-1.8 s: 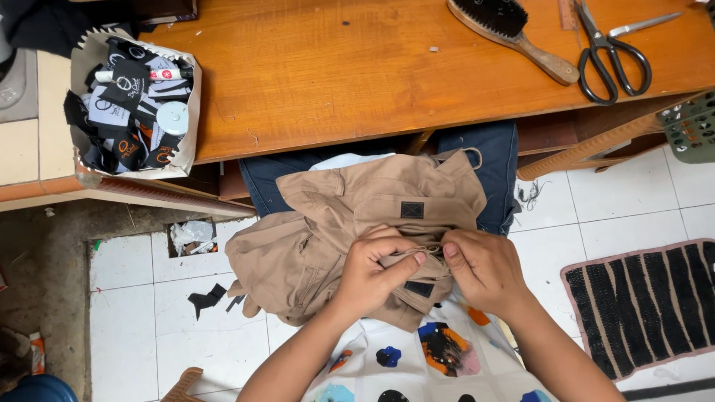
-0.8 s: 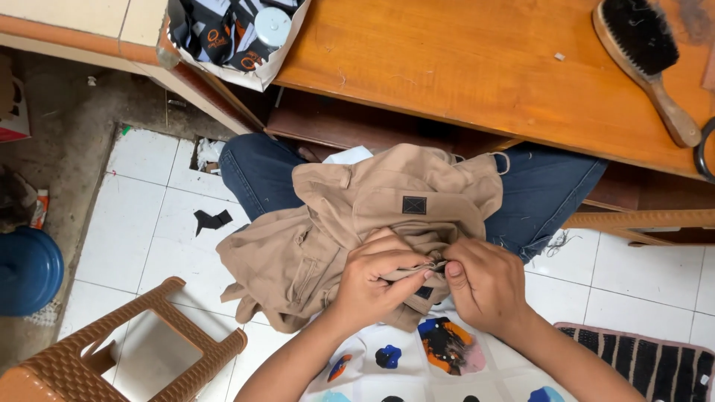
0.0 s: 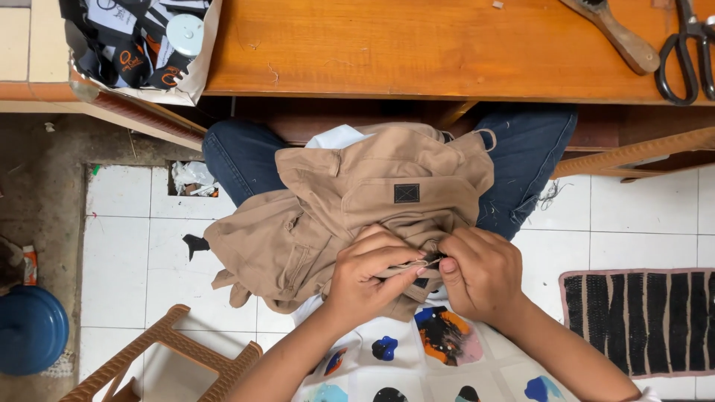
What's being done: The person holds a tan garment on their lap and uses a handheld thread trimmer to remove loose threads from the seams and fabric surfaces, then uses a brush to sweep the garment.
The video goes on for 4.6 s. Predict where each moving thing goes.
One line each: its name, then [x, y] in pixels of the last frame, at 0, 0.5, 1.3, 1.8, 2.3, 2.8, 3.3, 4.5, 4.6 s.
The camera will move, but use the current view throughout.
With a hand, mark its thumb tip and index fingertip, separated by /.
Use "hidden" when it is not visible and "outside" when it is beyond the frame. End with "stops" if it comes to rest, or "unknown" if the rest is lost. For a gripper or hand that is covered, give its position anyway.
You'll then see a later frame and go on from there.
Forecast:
black thread trimmer: [433, 262] [434, 260] [429, 249] [431, 238] [429, 243] [431, 243] [428, 245] [425, 249] [425, 250]
left hand: [426, 262]/[427, 258] [425, 252]/[425, 256] [421, 247]/[422, 243] [422, 246]/[420, 246] [422, 246]/[420, 247] [424, 247]/[422, 246] [422, 250]/[423, 247] [423, 257]/[422, 256] [422, 256]/[421, 255]
right hand: [447, 256]/[444, 265] [441, 266]/[443, 259] [439, 246]/[437, 248] [446, 225]/[428, 238] [442, 233]/[437, 245] [440, 233]/[443, 248] [439, 234]/[443, 249] [436, 239]/[440, 243] [436, 240]/[438, 240]

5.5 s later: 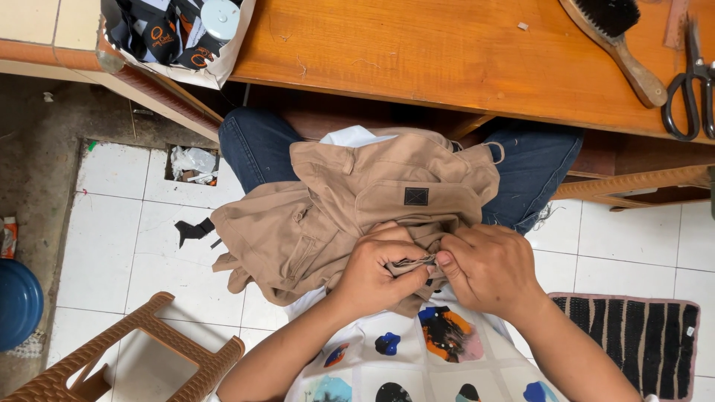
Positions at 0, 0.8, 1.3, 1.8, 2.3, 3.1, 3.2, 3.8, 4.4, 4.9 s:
tan cargo garment: [355, 210] [357, 208] [357, 203] [358, 205] [358, 205] [358, 204] [358, 204] [363, 202] [375, 204] [377, 206]
black thread trimmer: [430, 261] [431, 260] [439, 256] [436, 258] [435, 259] [432, 257] [432, 257] [486, 272] [474, 309] [465, 319]
left hand: [431, 266]/[428, 269] [433, 265]/[430, 268] [432, 262]/[432, 253] [431, 260]/[434, 259] [431, 261]/[436, 260] [431, 261]/[435, 260] [431, 261]/[435, 260] [436, 262]/[437, 260] [437, 282]/[435, 289] [399, 241]/[382, 261]
right hand: [442, 252]/[444, 255] [442, 251]/[444, 254] [453, 245]/[448, 255] [447, 248]/[453, 258] [445, 249]/[453, 257] [442, 249]/[448, 255] [443, 247]/[449, 257] [440, 267]/[445, 244] [453, 261]/[457, 267] [446, 269]/[457, 280]

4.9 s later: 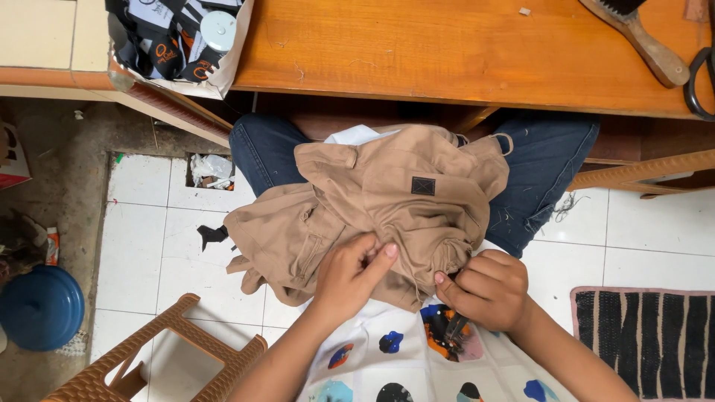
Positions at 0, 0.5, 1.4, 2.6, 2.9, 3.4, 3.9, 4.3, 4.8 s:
tan cargo garment: [366, 212] [413, 185] [396, 177] [388, 178] [387, 175] [387, 179] [377, 181] [387, 177] [398, 168]
black thread trimmer: [456, 325] [569, 340] [560, 238] [552, 279] [552, 268] [550, 257] [549, 255] [568, 248] [557, 245]
left hand: [391, 247]/[376, 266] [530, 238]/[517, 247] [477, 211]/[470, 221] [458, 233]/[472, 220] [458, 219]/[455, 207] [465, 224]/[466, 210] [504, 230]/[511, 222] [524, 256]/[530, 231] [504, 234]/[505, 238]
right hand: [437, 274]/[448, 286] [513, 330]/[525, 314] [535, 214]/[530, 220] [513, 275]/[518, 241] [512, 245]/[510, 239] [506, 239]/[507, 240] [536, 246]/[524, 240] [523, 241]/[537, 237] [550, 249]/[551, 222]

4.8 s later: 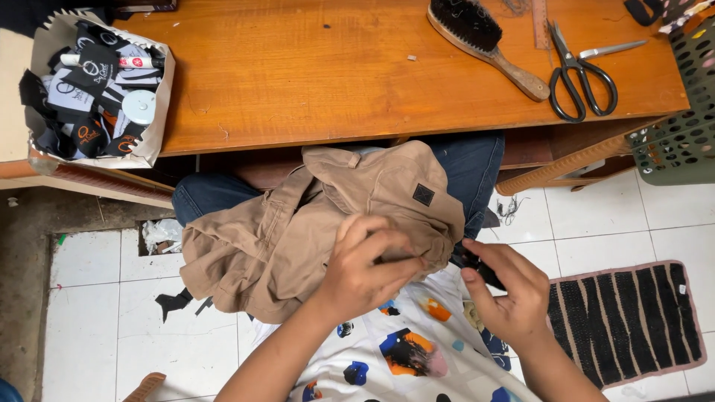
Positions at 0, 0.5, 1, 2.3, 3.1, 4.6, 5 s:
tan cargo garment: [322, 223] [363, 211] [376, 205] [379, 209] [374, 210] [347, 202] [335, 200]
black thread trimmer: [474, 265] [440, 281] [437, 276] [441, 275] [438, 276] [462, 268] [478, 234]
left hand: [420, 266]/[423, 269] [428, 287]/[427, 282] [433, 286]/[435, 276] [446, 279]/[443, 274] [446, 283]/[445, 280] [439, 219]/[442, 227] [463, 207]/[469, 208]
right hand: [469, 269]/[466, 245] [442, 290]/[446, 274] [443, 292]/[446, 275] [442, 290]/[449, 267] [450, 296]/[443, 267] [453, 273]/[457, 252] [494, 230]/[480, 231]

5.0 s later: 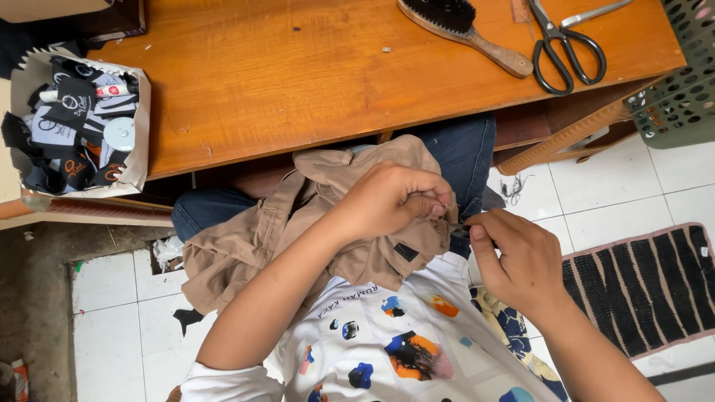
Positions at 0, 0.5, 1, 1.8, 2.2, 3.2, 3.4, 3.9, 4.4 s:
tan cargo garment: [313, 212] [307, 214] [304, 217] [303, 218] [304, 218] [303, 216] [303, 216] [298, 219] [308, 228]
black thread trimmer: [463, 230] hidden hidden hidden hidden hidden hidden hidden [437, 229]
left hand: [442, 206]/[448, 206] [440, 200]/[444, 199] [441, 203]/[447, 201] [451, 206]/[456, 198] [452, 205]/[458, 198] [451, 205]/[459, 196] [452, 201]/[461, 194] [435, 214]/[425, 195] [413, 233]/[411, 230]
right hand: [477, 225]/[465, 227] [452, 211]/[459, 229] [449, 211]/[463, 235] [454, 202]/[465, 237] [460, 196]/[474, 232] [464, 206]/[471, 234] [462, 202]/[469, 231] [466, 195]/[471, 228] [452, 209]/[458, 239]

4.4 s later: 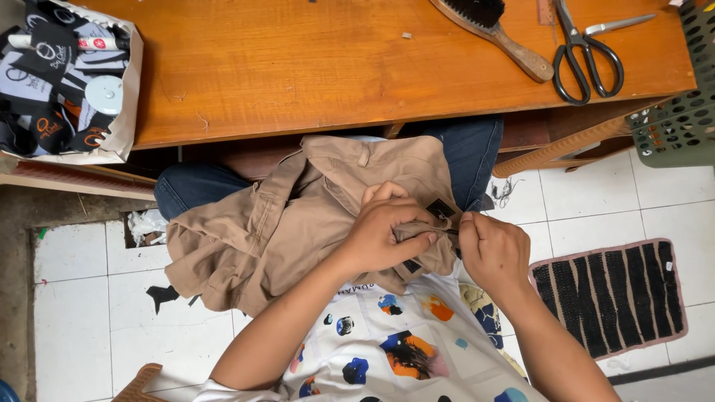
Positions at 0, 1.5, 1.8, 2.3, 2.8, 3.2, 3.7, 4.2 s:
right hand: [470, 214]/[473, 244] [462, 215]/[462, 246] [460, 216]/[466, 247] [460, 215]/[467, 246] [457, 215]/[464, 243] [462, 212]/[466, 242] [457, 212]/[460, 241] [456, 210]/[460, 243]

